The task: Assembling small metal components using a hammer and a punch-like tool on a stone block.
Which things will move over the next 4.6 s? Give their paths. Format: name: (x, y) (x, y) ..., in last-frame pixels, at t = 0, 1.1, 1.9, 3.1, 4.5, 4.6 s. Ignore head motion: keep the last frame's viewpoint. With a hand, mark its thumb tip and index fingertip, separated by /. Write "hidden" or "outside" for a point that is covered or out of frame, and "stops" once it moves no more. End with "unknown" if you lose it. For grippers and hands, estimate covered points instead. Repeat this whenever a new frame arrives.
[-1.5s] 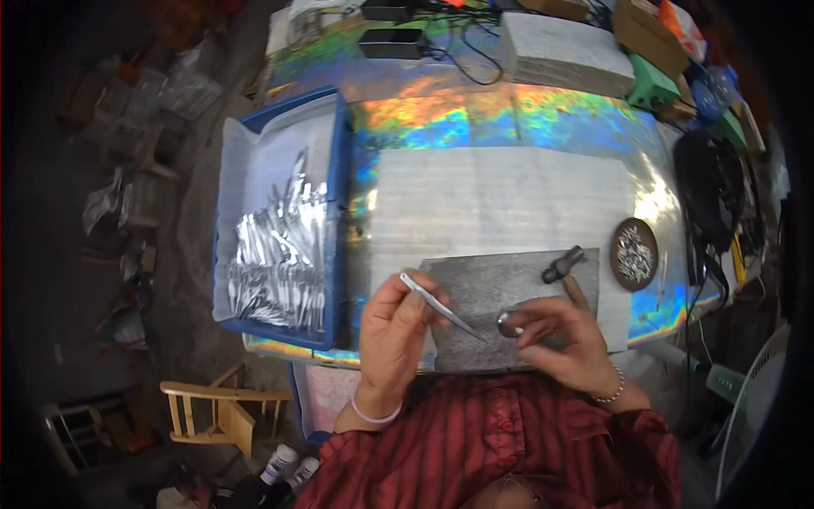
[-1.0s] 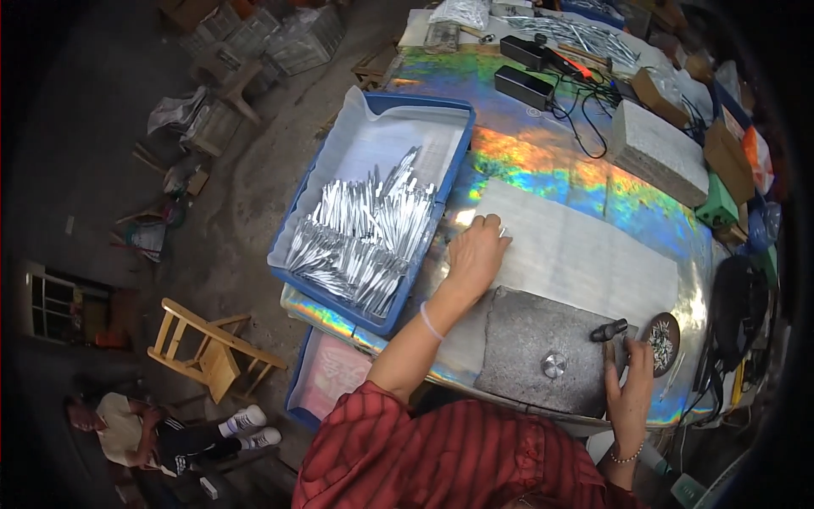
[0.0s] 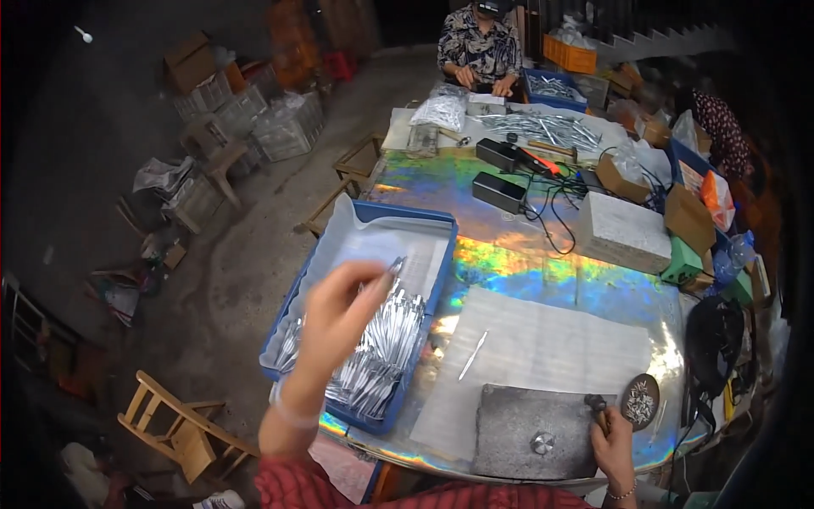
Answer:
ball-peen hammer with wooden handle: (602, 419) (593, 419) (646, 401) (652, 411) (596, 433) (597, 434)
slim silver metal tweezers: hidden (377, 272) (490, 437) (514, 432) (539, 431) (539, 431)
left hand: (375, 300)/(378, 293) (373, 268)/(366, 268) (492, 438)/(497, 433) (521, 446)/(524, 437) (539, 435)/(549, 429) (541, 436)/(550, 429)
right hand: (598, 427)/(602, 420) (591, 424)/(596, 416) (638, 404)/(644, 395) (641, 405)/(639, 408) (572, 437)/(569, 435) (571, 437)/(571, 434)

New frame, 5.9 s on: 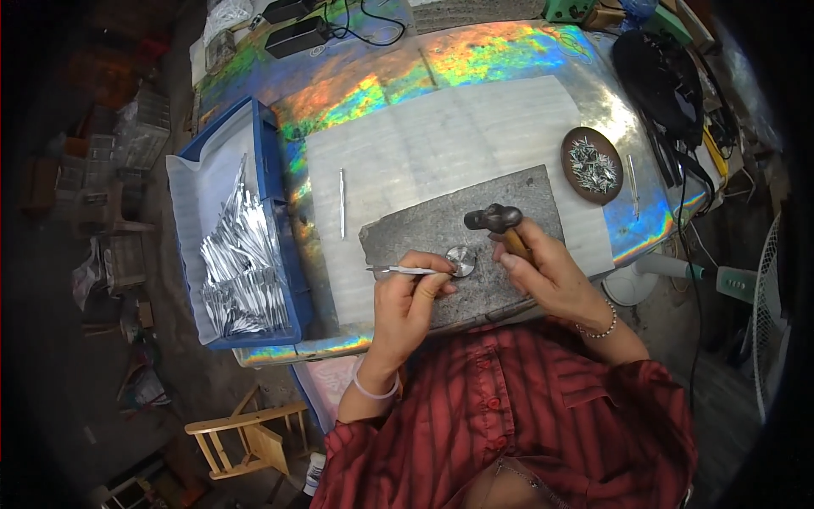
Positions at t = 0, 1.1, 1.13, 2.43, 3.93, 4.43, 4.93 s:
ball-peen hammer with wooden handle: (510, 238) (515, 249) (515, 248) (526, 326) (511, 217) stops
slim silver metal tweezers: (410, 270) (419, 269) (424, 271) (474, 272) (418, 255) (505, 271) (498, 288)
slim silver metal tweezers: (633, 186) (633, 186) (633, 186) (633, 186) (632, 169) (552, 297) (514, 274)
left hand: (440, 274)/(443, 270) (448, 270)/(452, 266) (450, 271)/(453, 266) (461, 277)/(469, 271) (447, 273)/(441, 255) (495, 286)/(502, 265) (490, 299)/(491, 286)
right hand: (503, 264)/(506, 243) (507, 273)/(502, 251) (507, 274)/(501, 251) (571, 345)/(558, 299) (632, 174)/(639, 172) (554, 281)/(551, 273) (510, 288)/(515, 271)

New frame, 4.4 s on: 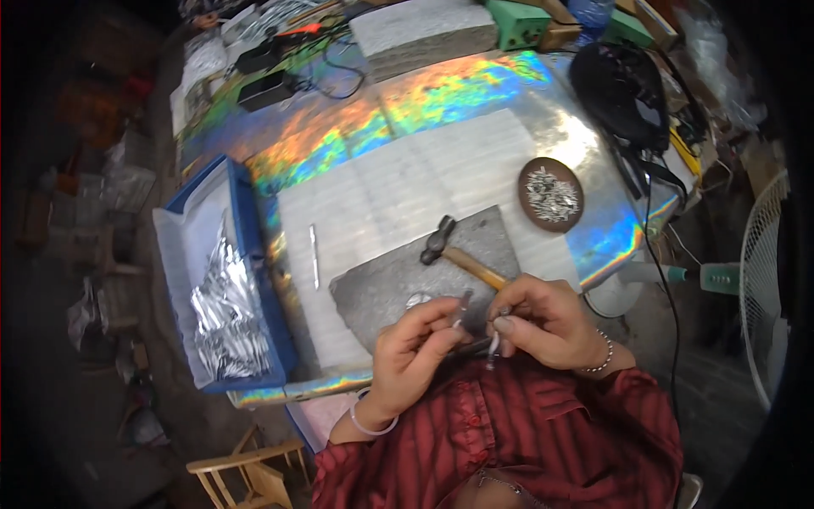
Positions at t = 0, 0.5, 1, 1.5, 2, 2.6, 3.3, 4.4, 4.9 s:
slim silver metal tweezers: (459, 316) (454, 331) (456, 335) (451, 324) (454, 319) (467, 309) (424, 290) (463, 319) (463, 320)
slim silver metal tweezers: (495, 341) (458, 324) (458, 321) (457, 314) (461, 308) (474, 297) (609, 184) (606, 201) (606, 201)
left hand: (451, 330)/(456, 310) (447, 342)/(447, 330) (451, 349)/(450, 340) (460, 308)/(452, 310) (468, 294)/(449, 301) (482, 286)/(462, 292) (410, 285)/(403, 277) (459, 321)/(463, 315) (460, 321)/(466, 311)
right hand: (503, 323)/(501, 315) (459, 334)/(463, 318) (458, 329)/(469, 322) (448, 267)/(466, 278) (451, 258)/(468, 270) (467, 250)/(481, 261) (601, 181)/(603, 170) (453, 289)/(455, 294) (453, 294)/(458, 294)

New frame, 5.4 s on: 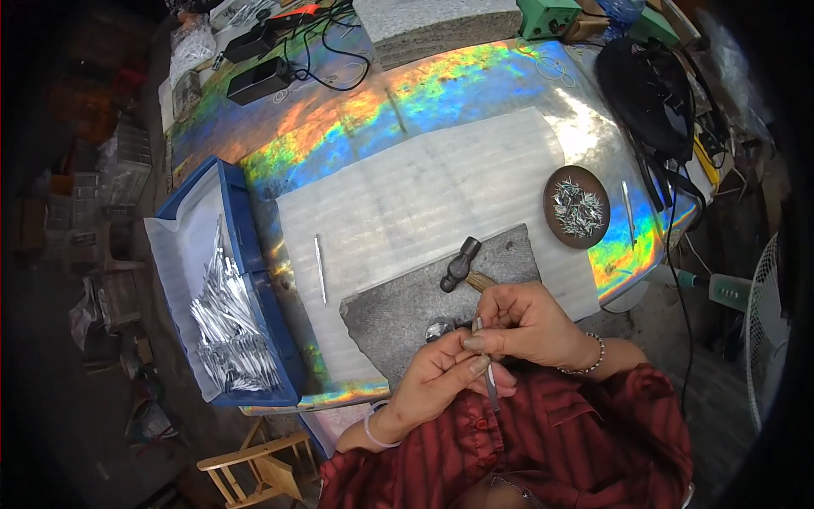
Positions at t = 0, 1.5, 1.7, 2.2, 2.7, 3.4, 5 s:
ball-peen hammer with wooden handle: (477, 279) (477, 279) (477, 279) (477, 279) (477, 279) (495, 282) (495, 276)
slim silver metal tweezers: (487, 364) (477, 367) (473, 369) (462, 369) (321, 331) (319, 255) (321, 270)
left hand: (477, 360)/(494, 351) (468, 369)/(479, 355) (463, 370)/(476, 355) (449, 366)/(465, 350) (306, 316)/(305, 302) (334, 250)/(317, 234) unknown
right hand: (474, 341)/(486, 335) (458, 346)/(469, 335) (451, 350)/(463, 337) (435, 345)/(447, 332) (458, 348)/(453, 318) (503, 301)/(503, 278) (495, 296)/(494, 271)

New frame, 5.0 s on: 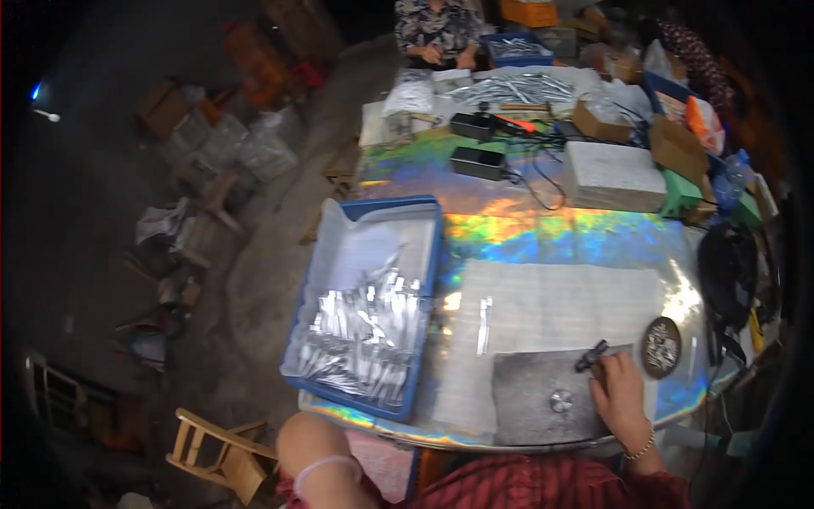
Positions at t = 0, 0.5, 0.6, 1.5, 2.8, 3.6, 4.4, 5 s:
ball-peen hammer with wooden handle: (599, 373) (605, 371) (611, 383) (659, 334) (639, 378) (604, 393) (595, 394) (567, 402)
slim silver metal tweezers: hidden (387, 257) (390, 258) (519, 406) (550, 399) (552, 393) (546, 386) (500, 389)
right hand: (597, 385)/(605, 365) (607, 382)/(612, 366) (609, 388)/(615, 375) (660, 343)/(664, 337) (625, 393)/(624, 391) (585, 407)/(583, 408) (577, 404)/(579, 393) (564, 415)/(572, 387)

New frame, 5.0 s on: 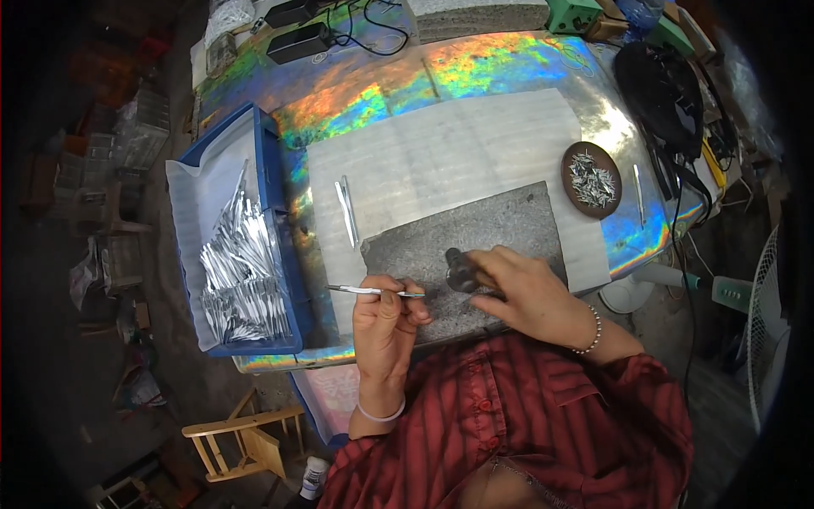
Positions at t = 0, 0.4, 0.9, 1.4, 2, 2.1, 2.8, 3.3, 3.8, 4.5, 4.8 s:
ball-peen hammer with wooden handle: (478, 280) (504, 258) (529, 262) (526, 264) (524, 263) (524, 264) (532, 321) (538, 343) (517, 361) (518, 238) (537, 250)
slim silver metal tweezers: (375, 291) (409, 283) (414, 281) (416, 280) (435, 289) (448, 293) (465, 289) (471, 286) (466, 285) (386, 263) (405, 276)
slim silver metal tweezers: (639, 195) (639, 195) (639, 195) (639, 195) (639, 195) (639, 195) (639, 195) (639, 195) (639, 195) (639, 195) (638, 178)
left hand: (387, 295)/(395, 287) (440, 285)/(444, 281) (445, 281)/(447, 279) (445, 279)/(446, 277) (454, 285)/(456, 279) (456, 285)/(459, 279) (458, 291)/(465, 285) (450, 286)/(467, 278) (453, 295)/(466, 281) (412, 269)/(419, 256) (422, 282)/(424, 269)
right hand: (478, 300)/(477, 260) (502, 281)/(499, 252) (519, 286)/(510, 263) (516, 289)/(508, 268) (514, 288)/(508, 261) (514, 288)/(508, 259) (547, 341)/(540, 291) (583, 350)/(569, 322) (582, 364)/(565, 334) (542, 267)/(536, 234) (639, 179)/(646, 173)

